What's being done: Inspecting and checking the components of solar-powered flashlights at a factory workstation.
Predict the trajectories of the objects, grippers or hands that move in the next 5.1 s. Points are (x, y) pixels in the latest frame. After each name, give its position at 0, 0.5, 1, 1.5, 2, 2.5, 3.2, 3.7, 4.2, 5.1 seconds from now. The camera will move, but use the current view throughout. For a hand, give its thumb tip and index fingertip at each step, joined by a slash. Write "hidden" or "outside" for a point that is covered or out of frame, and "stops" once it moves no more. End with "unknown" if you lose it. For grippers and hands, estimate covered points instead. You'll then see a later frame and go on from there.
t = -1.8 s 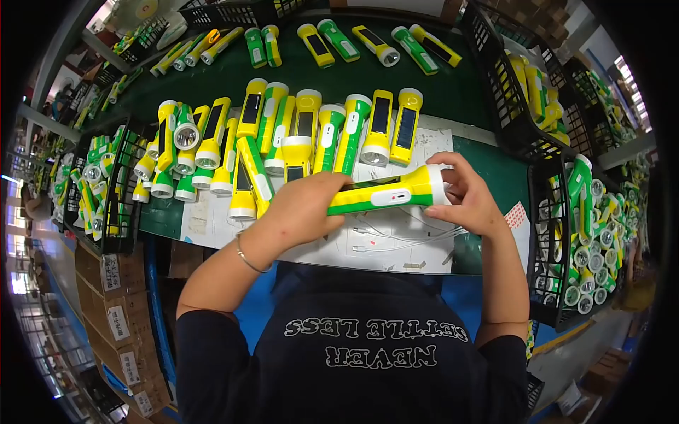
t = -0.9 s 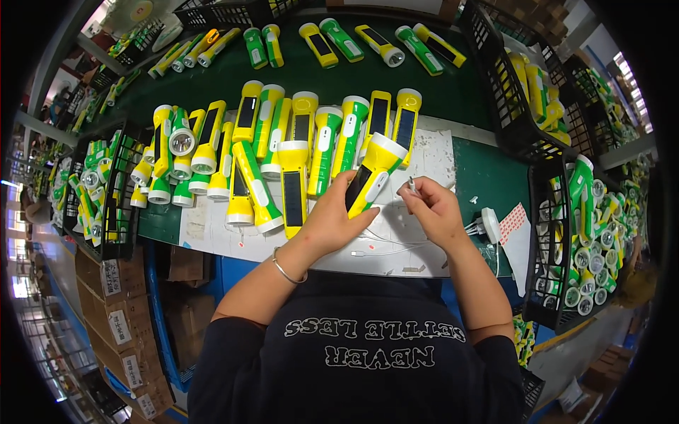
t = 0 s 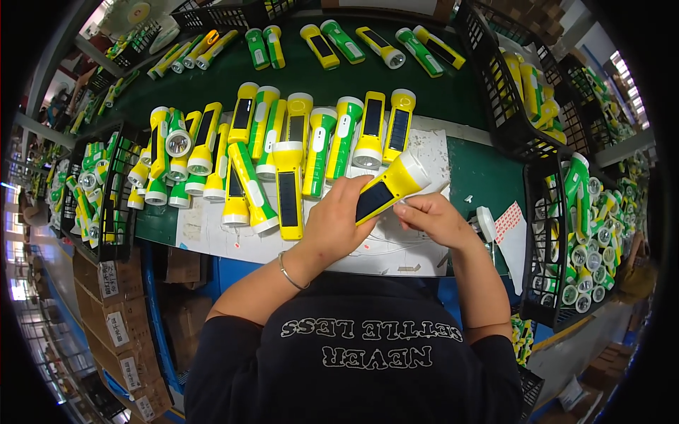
green and yellow solar flashlight: (388, 189) (526, 147) (574, 178) (577, 257) hidden hidden hidden hidden hidden hidden
green and yellow solar flashlight: (438, 47) (438, 47) (438, 47) (438, 47) (449, 48) (436, 84) (372, 177) (375, 188) (359, 173) (378, 197)
white charging cable with metal plug: (422, 214) (423, 224) (423, 224) (423, 224) (423, 224) (423, 224) (434, 225) (421, 220) (409, 228) (409, 228)
left hand: (374, 217)/(367, 180) (381, 202)/(380, 153) (383, 199)/(393, 171) (369, 198)/(379, 174) (362, 194)/(368, 170) (376, 178)/(385, 165) (368, 152)/(386, 170) (375, 168)/(384, 173) (333, 150)/(367, 160) (324, 221)/(330, 190)
right hand: (397, 213)/(408, 234) (509, 189)/(517, 184) (565, 186)/(582, 186) (566, 280)/(588, 257) (460, 64)/(464, 59) (434, 102)/(450, 96) (403, 218)/(418, 210) (404, 214)/(408, 213) (371, 291)/(385, 284) (428, 207)/(429, 167)

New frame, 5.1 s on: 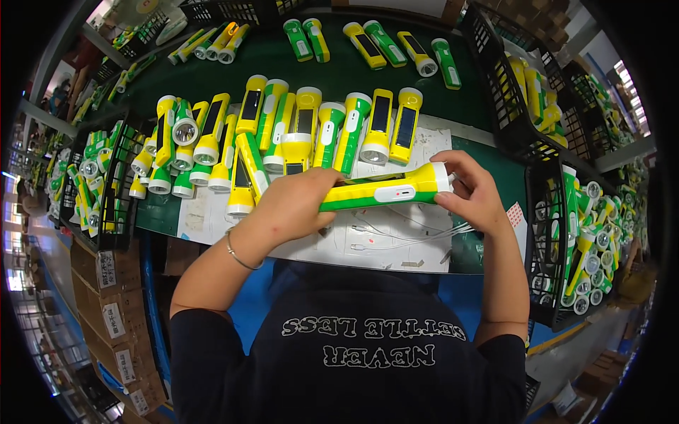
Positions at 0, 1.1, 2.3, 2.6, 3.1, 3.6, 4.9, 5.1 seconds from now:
green and yellow solar flashlight: (384, 190) (369, 189) (386, 183) (397, 209) (391, 240) (384, 235) (393, 223) (390, 221)
white charging cable with metal plug: (416, 220) (422, 205) (424, 209) (438, 226) stops
left hand: (329, 213)/(336, 182) (329, 224)/(377, 183) (387, 210)/(373, 164) (395, 237)/(391, 192) (391, 257)/(411, 236) (400, 249)/(406, 221) (392, 240)/(397, 194) (394, 242)/(396, 190)
right hand: (433, 200)/(434, 161) (403, 194)/(400, 192) (401, 199)/(407, 206) (426, 179)/(425, 169) (420, 196)/(414, 195) (410, 187)/(412, 185) (388, 240)/(380, 194) (399, 218)/(380, 188)

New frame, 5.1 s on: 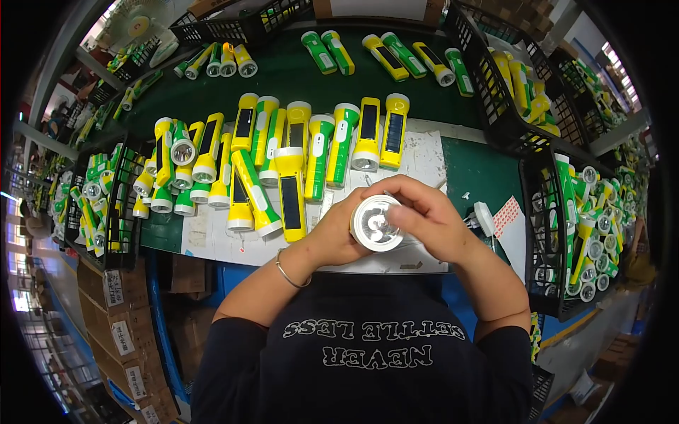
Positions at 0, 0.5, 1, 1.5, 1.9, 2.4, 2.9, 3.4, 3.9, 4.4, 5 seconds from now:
green and yellow solar flashlight: (378, 224) (383, 197) (364, 214) (359, 226) (369, 241) (381, 219) (384, 220) (372, 199) (355, 200) (369, 198) (376, 204)
white charging cable with metal plug: (423, 225) (423, 225) (423, 225) (423, 225) (423, 225) (423, 225) (423, 225) (431, 200) (421, 203) (415, 203) (422, 202)
left hand: (389, 245)/(387, 195) (387, 230)/(382, 188) (348, 202)/(374, 168) (341, 176)/(365, 143) (345, 191)/(394, 156) (380, 190)/(392, 196) (383, 193)/(393, 195) (378, 201)/(384, 172) (335, 164)/(382, 167) (350, 183)/(376, 168) (381, 214)/(383, 176)
right hand: (387, 221)/(369, 193) (376, 200)/(397, 181) (378, 251)/(377, 215) (349, 269)/(353, 252) (355, 287)/(359, 281) (365, 235)/(356, 227) (371, 235)/(360, 235) (423, 193)/(420, 196) (418, 198)/(417, 197) (415, 201)/(412, 199) (418, 202)/(418, 200)

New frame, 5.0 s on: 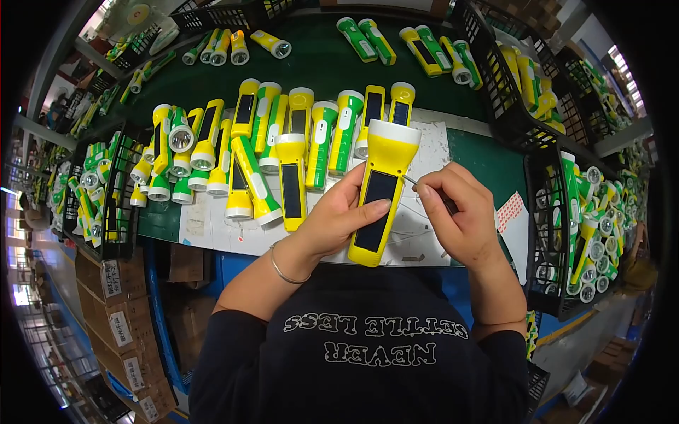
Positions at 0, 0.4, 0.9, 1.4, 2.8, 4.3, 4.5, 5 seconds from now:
green and yellow solar flashlight: (381, 194) (384, 181) (370, 214) (349, 204) (351, 202) (355, 208) (355, 198) (357, 196)
white charging cable with metal plug: (433, 194) (428, 195) (424, 208) (417, 187) (418, 185) (405, 193) (401, 186) (422, 190)
left hand: (387, 204)/(388, 165) (391, 212)/(370, 160) (386, 241)/(403, 198) (367, 218)/(382, 177) (375, 228)/(381, 167) (323, 181)/(382, 192) (320, 166)/(375, 179) (330, 171)/(369, 165)
right hand: (425, 194)/(425, 191) (419, 188)/(421, 184) (438, 185)/(434, 150) (408, 194)/(409, 218) (391, 190)/(401, 199) (375, 210)/(383, 199) (379, 191)/(381, 192) (402, 193)/(394, 192)

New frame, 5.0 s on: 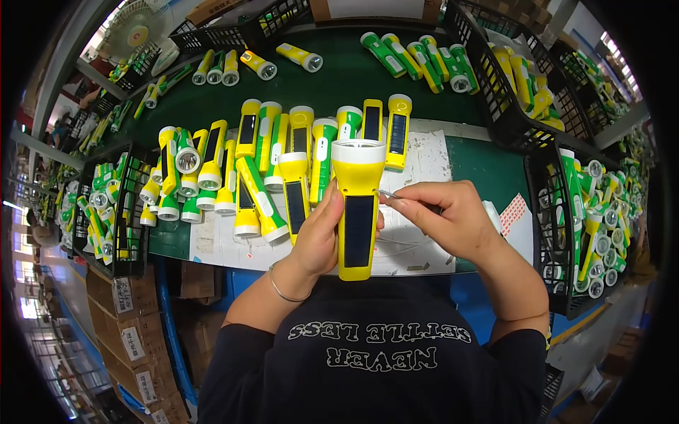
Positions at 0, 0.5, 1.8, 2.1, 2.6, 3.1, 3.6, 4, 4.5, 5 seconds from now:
green and yellow solar flashlight: (358, 211) (364, 206) (337, 215) (345, 222) (356, 205) (358, 209) (360, 206) (360, 206) (353, 199) (383, 193)
white charging cable with metal plug: (414, 204) (416, 203) (405, 200) (413, 200) (405, 191) (405, 190) (403, 199) (407, 198) (414, 219) (431, 222)
left hand: (330, 188)/(367, 179) (372, 219)/(363, 178) (342, 224)/(368, 180) (354, 235)/(378, 186) (360, 202)/(365, 179) (346, 188)/(367, 181) (335, 186)/(368, 169) (334, 187)/(364, 170) (340, 181)/(362, 172) (357, 179)/(381, 164)
right hand: (400, 206)/(393, 205) (401, 202)/(401, 204) (395, 195)/(402, 213) (385, 197)/(395, 222) (395, 188)/(397, 190) (400, 194)/(399, 188) (383, 202)/(382, 201) (389, 193)/(398, 208) (388, 234)/(376, 241) (374, 262)/(380, 233)

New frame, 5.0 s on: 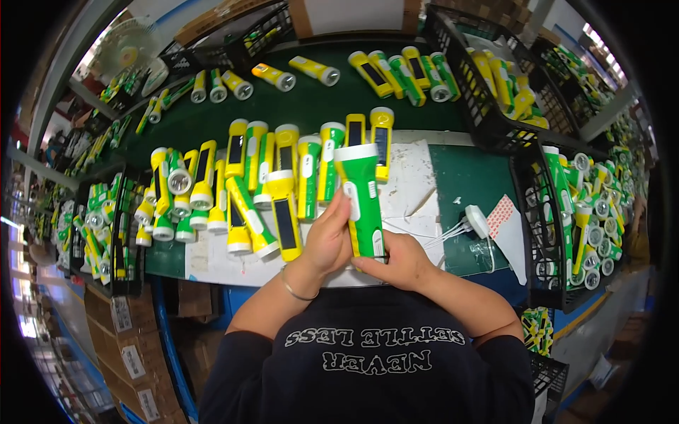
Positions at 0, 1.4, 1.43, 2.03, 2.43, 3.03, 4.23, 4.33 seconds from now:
green and yellow solar flashlight: (363, 207) (352, 200) (343, 198) (359, 206) (350, 231) (335, 234) (326, 237) (327, 237)
white charging cable with metal plug: (412, 230) (415, 234) (412, 231) (405, 206) (402, 207) (389, 207) (377, 221) (377, 225)
left hand: (336, 195)/(359, 178) (358, 213)/(374, 180) (352, 211)/(364, 181) (361, 218)/(358, 189) (358, 243)/(378, 208) (344, 247)/(362, 209) (320, 233)/(358, 206) (327, 240)/(361, 208)
right hand: (359, 273)/(363, 245) (401, 245)/(387, 243) (406, 234)/(395, 240) (400, 208)/(408, 206) (385, 214)/(388, 199) (386, 203)/(388, 205) (383, 233)/(397, 225) (379, 236)/(398, 229)

